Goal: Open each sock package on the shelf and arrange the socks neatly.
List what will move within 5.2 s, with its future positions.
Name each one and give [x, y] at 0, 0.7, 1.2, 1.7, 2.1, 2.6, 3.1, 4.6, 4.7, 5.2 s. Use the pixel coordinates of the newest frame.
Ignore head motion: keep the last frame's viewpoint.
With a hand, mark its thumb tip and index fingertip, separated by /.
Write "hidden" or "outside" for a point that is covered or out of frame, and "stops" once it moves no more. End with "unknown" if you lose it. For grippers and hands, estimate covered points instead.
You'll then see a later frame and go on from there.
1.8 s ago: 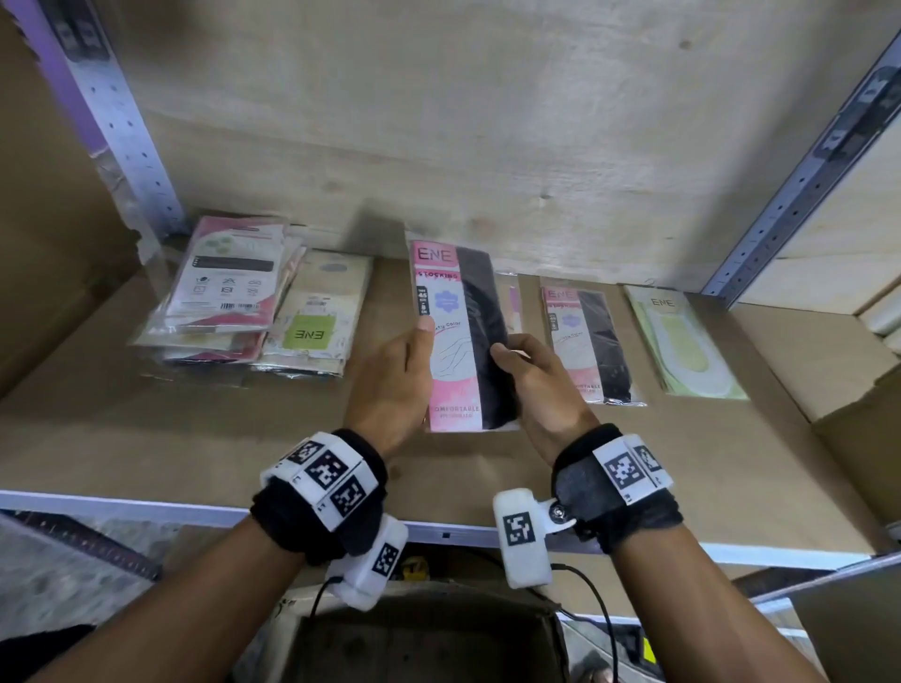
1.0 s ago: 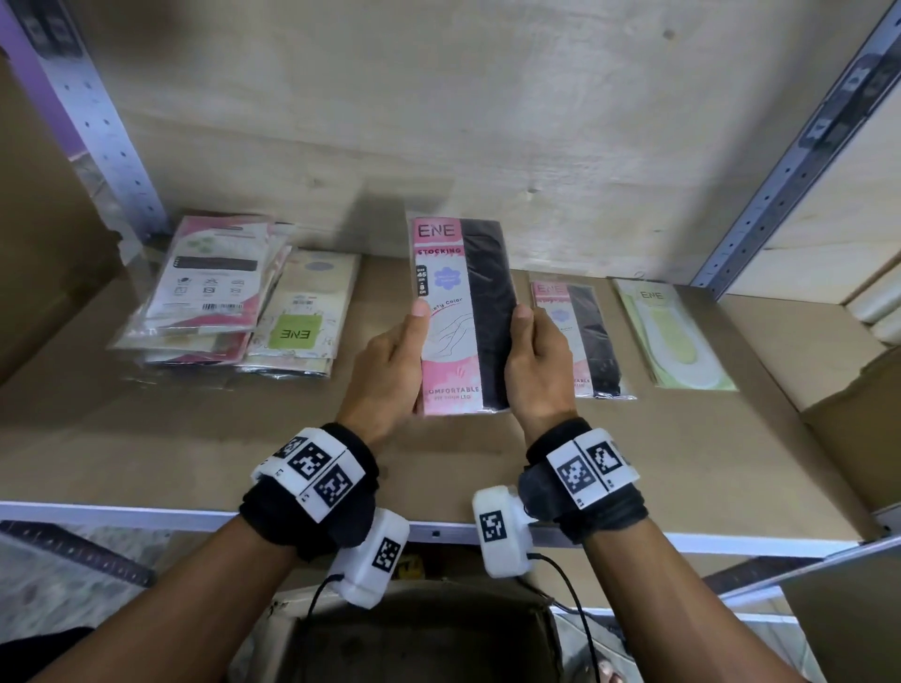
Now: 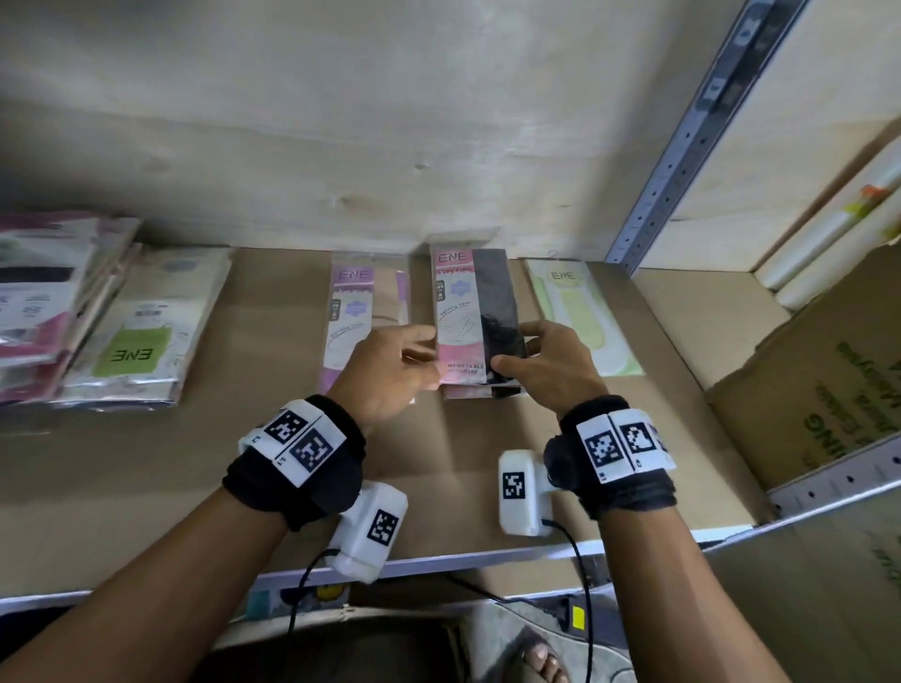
green pack of grey socks: [152, 324] [152, 324] [152, 324] [158, 319] [175, 313] [257, 330] [317, 312] [346, 354] [353, 348] [368, 348]
left hand: [440, 375]/[444, 331] [463, 378]/[473, 348] [294, 327]/[305, 317] [71, 304]/[76, 307] [59, 351]/[82, 318] [180, 343]/[193, 300] [258, 311]/[267, 326] [218, 285]/[274, 371] [263, 308]/[285, 398] [311, 332]/[303, 386]
right hand: [495, 358]/[512, 331] [501, 365]/[507, 357] [429, 331]/[422, 326] [143, 356]/[172, 330] [182, 347]/[211, 322] [294, 341]/[299, 315] [357, 315]/[369, 346] [389, 331]/[382, 366] [400, 324]/[391, 366] [414, 328]/[424, 383]

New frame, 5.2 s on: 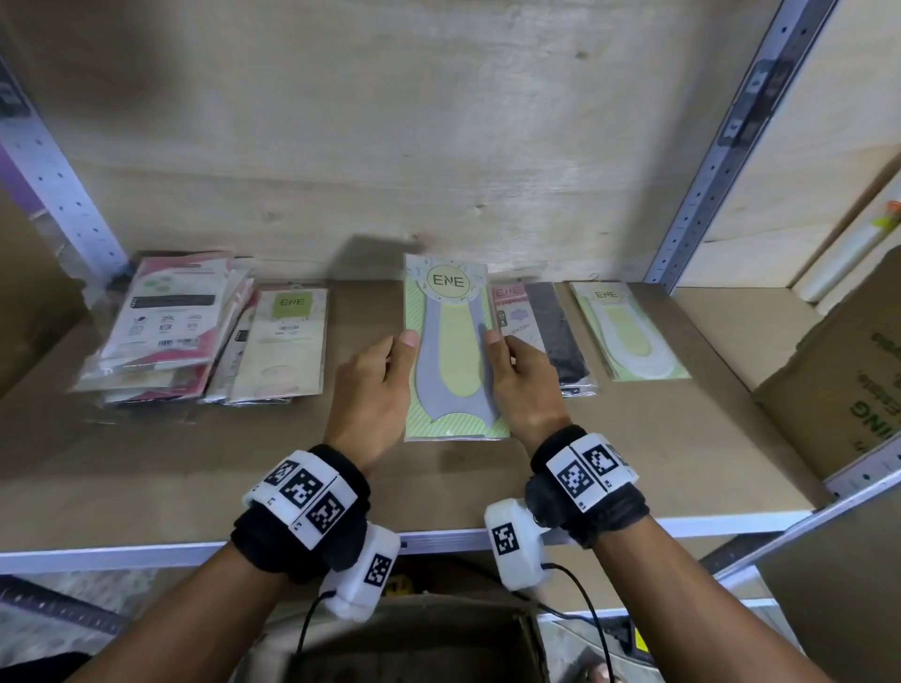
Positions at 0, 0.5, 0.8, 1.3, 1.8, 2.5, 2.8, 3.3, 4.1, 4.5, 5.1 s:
green pack of grey socks: [452, 349] [578, 310] [635, 309] [633, 325] stops
green pack of pink socks: [282, 342] [282, 342] [282, 342] [282, 342] [282, 342] [282, 342] [284, 339] [324, 371] [411, 368] [444, 368] [442, 372]
left hand: [414, 332]/[406, 377] [575, 338]/[565, 327] [624, 347]/[610, 331] [625, 362]/[599, 350] [621, 305]/[612, 310] [254, 316]/[257, 325] [259, 320]/[262, 332] [281, 321]/[268, 335] [384, 325]/[383, 326] [398, 340]/[403, 400] [399, 325]/[410, 380]
right hand: [491, 331]/[501, 375] [605, 330]/[620, 324] [667, 344]/[678, 322] [667, 366]/[673, 346] [670, 338]/[665, 330] [348, 346]/[345, 336] [278, 375]/[303, 341] [361, 374]/[367, 371] [451, 347]/[461, 363] [491, 337]/[476, 379] [489, 340]/[467, 376]

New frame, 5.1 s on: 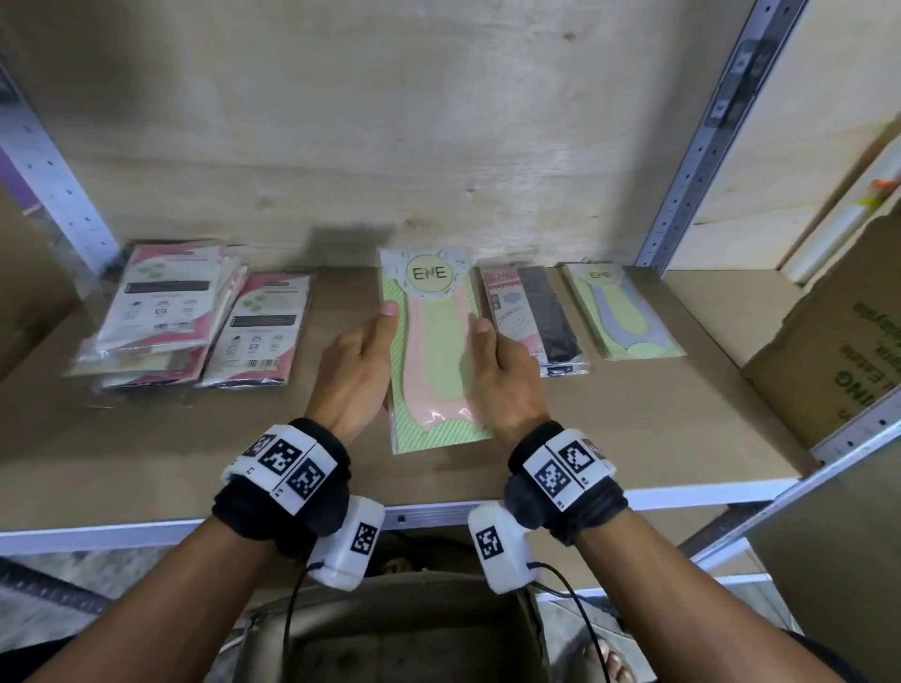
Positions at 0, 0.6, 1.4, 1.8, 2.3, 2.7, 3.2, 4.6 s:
green pack of pink socks: [435, 351] [427, 403] [440, 356] [437, 345] [523, 311] [618, 288] [624, 307] [616, 310]
left hand: [392, 303]/[403, 359] [377, 311]/[368, 376] [393, 320]/[381, 372] [385, 310]/[405, 345] [498, 328]/[489, 316] [592, 324]/[583, 293] [615, 334]/[601, 329] [216, 282]/[228, 292]
right hand: [481, 317]/[460, 355] [469, 321]/[455, 361] [490, 305]/[468, 325] [476, 317]/[457, 322] [532, 316]/[547, 308] [642, 309]/[663, 297] [654, 334]/[654, 320] [256, 333]/[284, 325]

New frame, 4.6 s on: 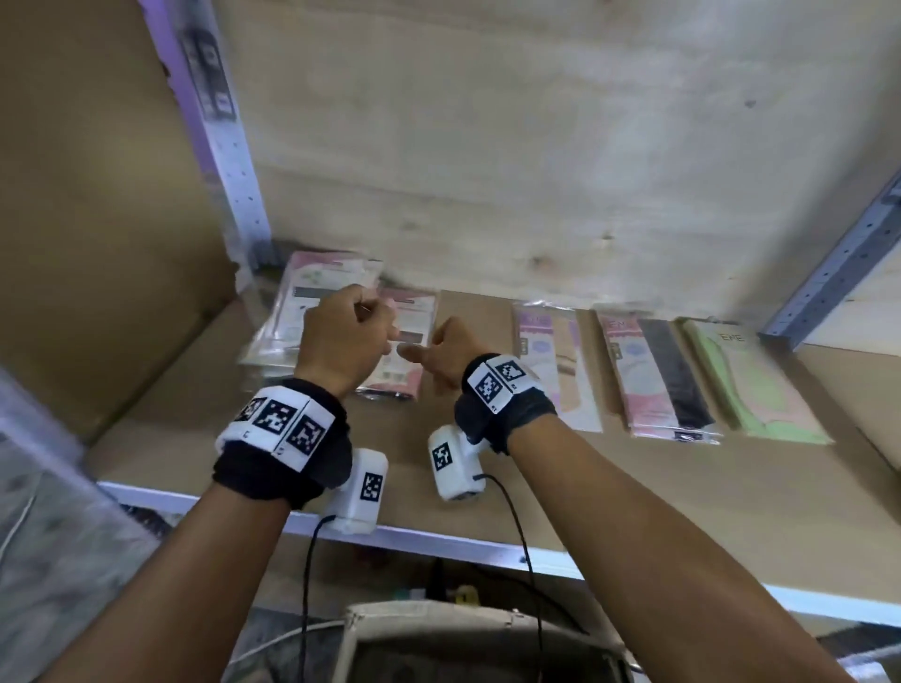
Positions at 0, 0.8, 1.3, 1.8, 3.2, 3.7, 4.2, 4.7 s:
pink pack of black stockings: [403, 342] [391, 341] [395, 332] [457, 343] [537, 413] [537, 399] [558, 358] [562, 353]
left hand: [386, 302]/[394, 313] [349, 303]/[358, 315] [356, 303]/[366, 318] [445, 298]/[434, 319] [495, 314]/[508, 341] [425, 280]/[479, 313] [535, 346]/[527, 371] [525, 337]/[539, 350]
right hand: [398, 349]/[422, 346] [397, 393]/[393, 373] [390, 366]/[393, 346] [507, 404]/[508, 386] [594, 406]/[581, 403] [591, 397]/[583, 402] [599, 367]/[599, 376] [605, 358]/[592, 369]

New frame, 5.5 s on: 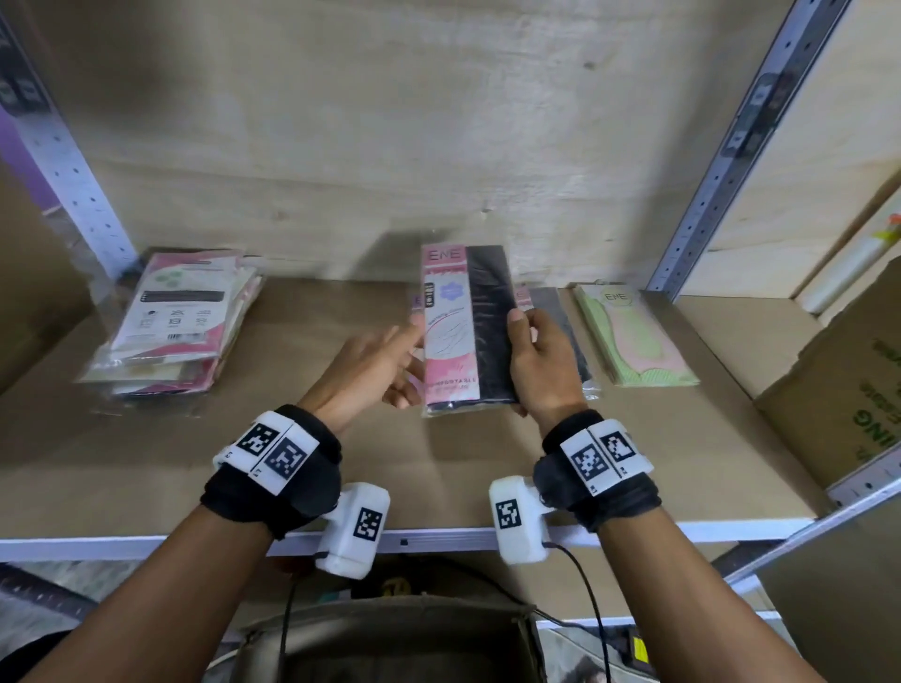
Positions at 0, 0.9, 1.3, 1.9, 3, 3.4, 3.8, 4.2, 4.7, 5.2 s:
pink pack of black stockings: [469, 325] [546, 324] [548, 328] [536, 329] stops
pink pack of beige stockings: [177, 304] [177, 304] [177, 304] [177, 304] [270, 321] [338, 338] [406, 385] [421, 405] [406, 396] [421, 336]
left hand: [423, 318]/[437, 350] [519, 360]/[514, 340] [521, 373]/[518, 350] [366, 301]/[364, 308] [215, 271]/[231, 312] [319, 327]/[326, 326] [373, 347]/[378, 340] [324, 309]/[326, 346] [334, 298]/[334, 338] [376, 318]/[393, 366]
right hand: [514, 307]/[509, 334] [564, 348]/[579, 343] [564, 358]/[579, 351] [499, 318]/[495, 318] [276, 342]/[292, 325] [343, 420]/[364, 367] [435, 365]/[439, 369] [453, 371]/[455, 372] [439, 378]/[435, 388] [446, 346]/[454, 353]

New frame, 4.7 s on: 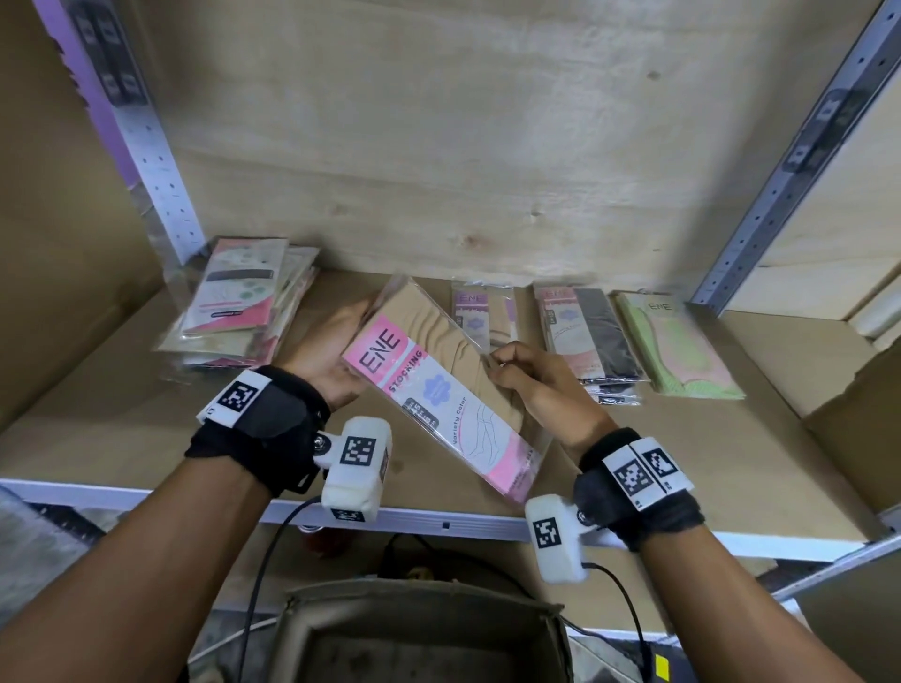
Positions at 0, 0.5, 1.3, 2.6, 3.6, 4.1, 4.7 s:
pink pack of beige stockings: [449, 387] [466, 331] [462, 327] [455, 355] [473, 281] [482, 328] [399, 330]
left hand: [399, 286]/[396, 323] [436, 308]/[443, 356] [436, 318]/[445, 361] [406, 290]/[440, 328] [447, 327]/[449, 312] [454, 367]/[447, 347] [370, 367]/[365, 360]
right hand: [489, 370]/[484, 379] [497, 340]/[503, 347] [498, 317]/[499, 344] [504, 326]/[487, 364] [512, 341]/[519, 317] [517, 369]/[524, 335] [433, 365]/[442, 345]

